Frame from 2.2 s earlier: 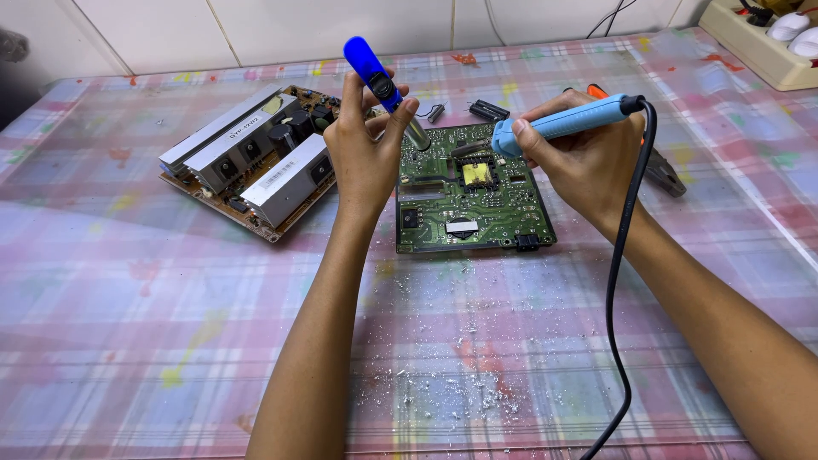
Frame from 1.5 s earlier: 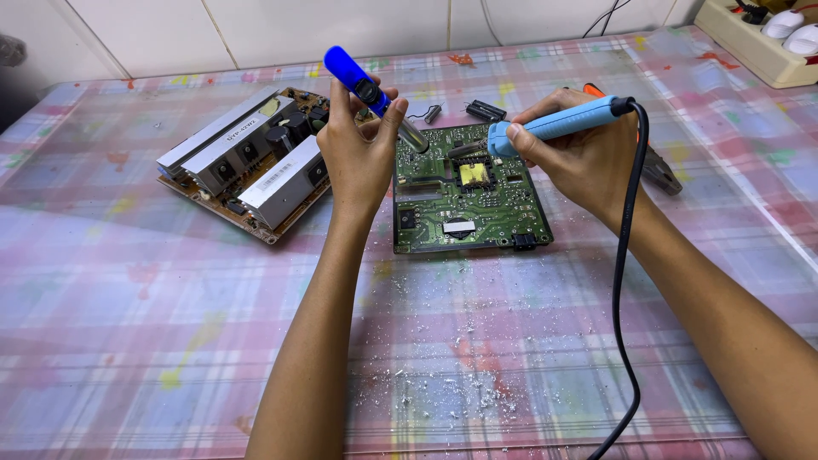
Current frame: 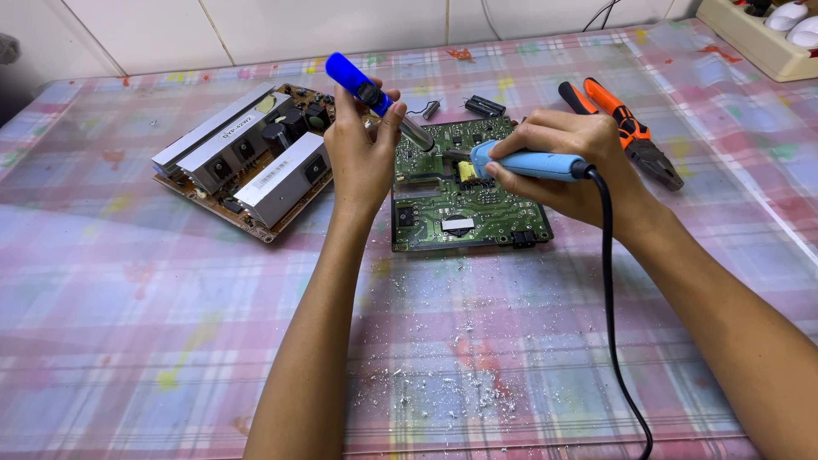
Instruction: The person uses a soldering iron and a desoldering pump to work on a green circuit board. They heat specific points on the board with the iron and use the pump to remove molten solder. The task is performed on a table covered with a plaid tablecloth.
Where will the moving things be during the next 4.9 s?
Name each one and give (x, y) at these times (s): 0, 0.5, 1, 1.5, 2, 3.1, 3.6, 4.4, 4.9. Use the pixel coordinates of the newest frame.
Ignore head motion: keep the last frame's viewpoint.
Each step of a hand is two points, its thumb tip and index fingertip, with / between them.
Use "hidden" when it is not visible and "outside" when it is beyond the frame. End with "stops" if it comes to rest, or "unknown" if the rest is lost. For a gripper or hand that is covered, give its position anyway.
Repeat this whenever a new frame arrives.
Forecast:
light blue soldering iron: (514, 162) (515, 162) (525, 154) (532, 146) (539, 135) (503, 59) (490, 58) (509, 137) (506, 142)
blue and silver desoldering pump: (382, 106) (389, 107) (396, 107) (440, 112) (385, 92) (329, 77) (325, 84) (347, 89) (349, 91)
left hand: (401, 100)/(378, 83) (406, 103)/(386, 86) (414, 107)/(396, 88) (448, 123)/(444, 96) (403, 94)/(384, 72) (352, 73)/(324, 60) (343, 75)/(321, 66) (367, 84)/(332, 65) (368, 86)/(336, 67)
right hand: (487, 165)/(498, 162) (492, 168)/(498, 157) (494, 158)/(505, 153) (502, 153)/(513, 146) (506, 134)/(515, 135) (472, 78)/(479, 69) (460, 80)/(470, 76) (479, 135)/(486, 136) (477, 138)/(484, 140)

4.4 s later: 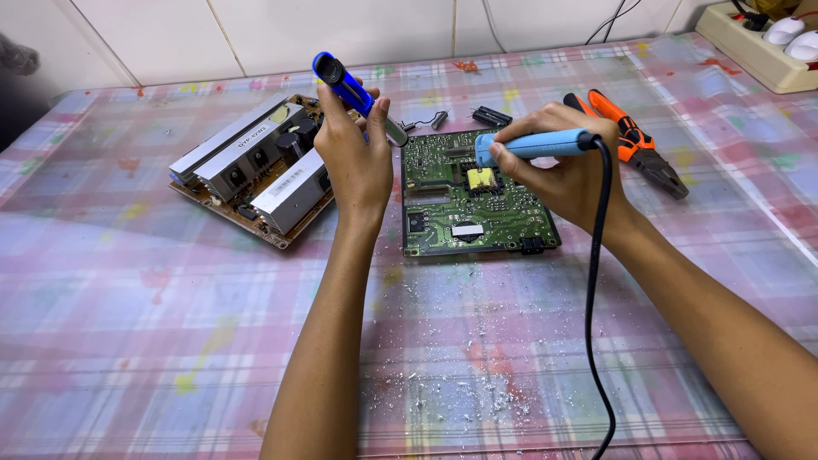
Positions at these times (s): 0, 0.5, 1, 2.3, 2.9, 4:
light blue soldering iron: (520, 147) (518, 152) (522, 148) (566, 122) (567, 132) (570, 128)
blue and silver desoldering pump: (362, 101) (364, 103) (363, 104) (346, 136) (341, 99) (395, 119)
left hand: (381, 96)/(348, 78) (383, 98)/(352, 80) (380, 99)/(346, 74) (302, 80)/(351, 112) (360, 96)/(339, 71) (415, 113)/(400, 99)
right hand: (491, 145)/(498, 146) (489, 148)/(496, 150) (495, 144)/(499, 150) (544, 113)/(546, 121) (555, 118)/(589, 100) (557, 114)/(570, 120)

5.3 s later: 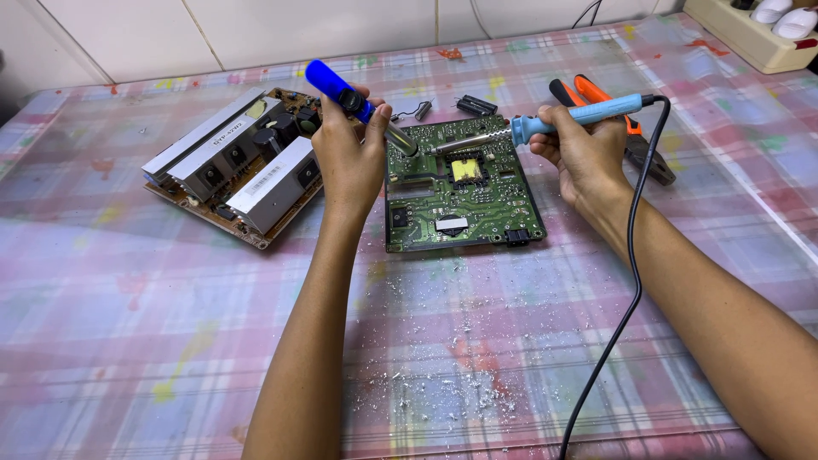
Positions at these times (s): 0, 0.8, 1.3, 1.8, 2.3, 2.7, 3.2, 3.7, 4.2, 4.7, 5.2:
light blue soldering iron: (550, 121) (550, 117) (554, 121) (546, 123) (568, 108) (575, 96) (581, 90) (569, 101) stops
blue and silver desoldering pump: (366, 111) (358, 111) (351, 107) (352, 105) (350, 107) (365, 102) (402, 104) (383, 109) (381, 109) (368, 103) (366, 103)
left hand: (383, 105)/(366, 95) (373, 101)/(356, 95) (371, 102)/(350, 89) (372, 101)/(353, 89) (367, 102)/(350, 91) (386, 94)/(369, 85) (428, 109)/(414, 93) (405, 104)/(389, 92) (403, 103)/(386, 91) (391, 100)/(375, 85) (390, 100)/(373, 82)
right hand: (542, 107)/(559, 93) (541, 105)/(569, 83) (543, 109)/(575, 80) (537, 108)/(544, 112) (564, 93)/(568, 84) (565, 83)/(570, 89) (571, 75)/(568, 85) (552, 91)/(553, 102) stops

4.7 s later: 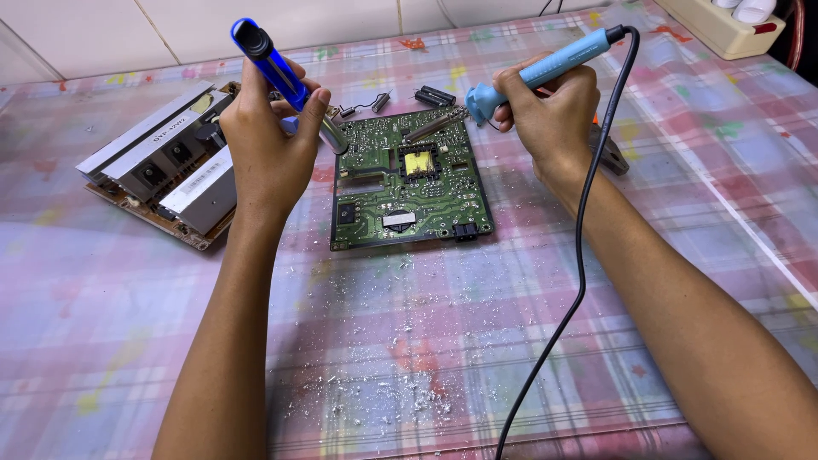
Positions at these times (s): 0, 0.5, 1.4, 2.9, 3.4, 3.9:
light blue soldering iron: (516, 84) (515, 83) (514, 85) (556, 58) (560, 55) (535, 67)
blue and silver desoldering pump: (295, 93) (294, 93) (307, 98) (352, 105) (362, 112) (353, 109)
left hand: (322, 89)/(301, 73) (321, 89)/(299, 70) (334, 100)/(315, 85) (384, 105)/(365, 88) (387, 123)/(372, 106) (380, 119)/(363, 99)
right hand: (500, 74)/(499, 86) (500, 75)/(498, 86) (499, 73)/(496, 85) (538, 56)/(535, 64) (541, 46)/(541, 54) (510, 63)/(512, 73)

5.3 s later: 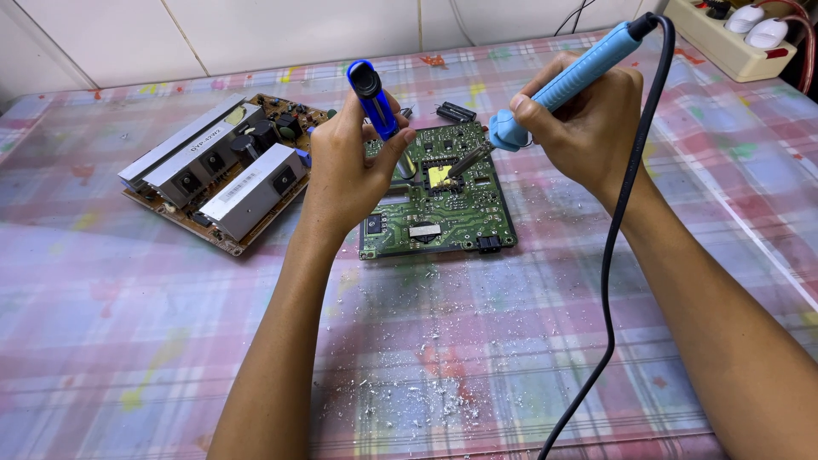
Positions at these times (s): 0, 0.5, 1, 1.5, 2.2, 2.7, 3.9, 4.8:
light blue soldering iron: (544, 100) (544, 101) (541, 103) (554, 96) (541, 105) (548, 101) (546, 103) (517, 121)
blue and silver desoldering pump: (385, 123) (384, 123) (386, 122) (384, 122) (384, 123) (384, 123) (384, 124) (338, 115)
left hand: (411, 127)/(397, 112) (411, 127)/(397, 110) (411, 127)/(397, 111) (410, 128)/(396, 111) (410, 128)/(396, 111) (410, 127)/(396, 111) (411, 128)/(396, 114) (367, 109)/(341, 103)
right hand: (511, 91)/(522, 106) (513, 93)/(523, 107) (509, 99)/(519, 111) (523, 90)/(530, 103) (508, 101)/(516, 113) (515, 94)/(526, 104) (518, 98)/(527, 108) (485, 113)/(496, 127)

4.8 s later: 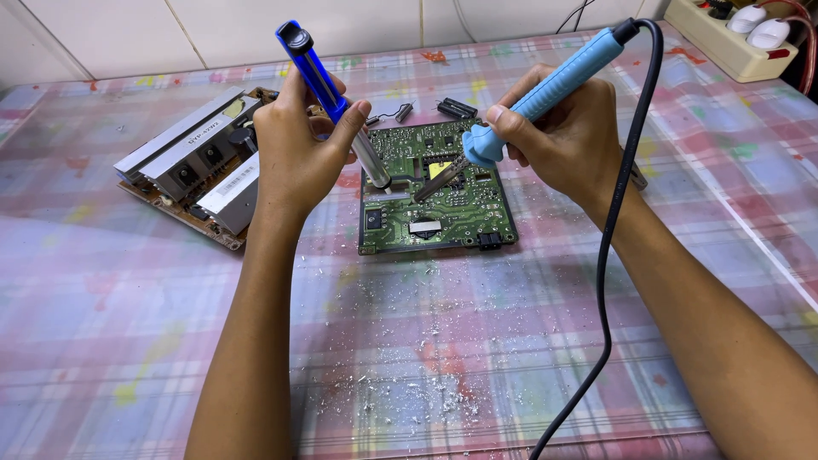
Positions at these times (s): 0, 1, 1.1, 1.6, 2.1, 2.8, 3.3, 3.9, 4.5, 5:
light blue soldering iron: (519, 116) (511, 122) (511, 121) (511, 121) (511, 122) (510, 122) (500, 127) (507, 119) (521, 112) (528, 110)
blue and silver desoldering pump: (337, 109) (336, 112) (328, 104) (276, 98) (271, 116) (278, 84) (334, 92) (342, 116) (345, 119) (355, 124)
left hand: (367, 103)/(341, 96) (363, 104)/(339, 97) (357, 96)/(312, 75) (286, 74)/(272, 54) (218, 40)/(271, 112) (293, 68)/(250, 56) (366, 72)/(327, 45) (372, 116)/(323, 89) (372, 116)/(324, 95) (387, 125)/(338, 90)
right hand: (486, 108)/(498, 122) (481, 113)/(492, 127) (481, 114)/(492, 126) (480, 114)/(492, 127) (477, 116)/(488, 126) (478, 116)/(489, 127) (467, 126)/(477, 132) (472, 113)/(487, 127) (492, 111)/(501, 120) (497, 108)/(508, 118)

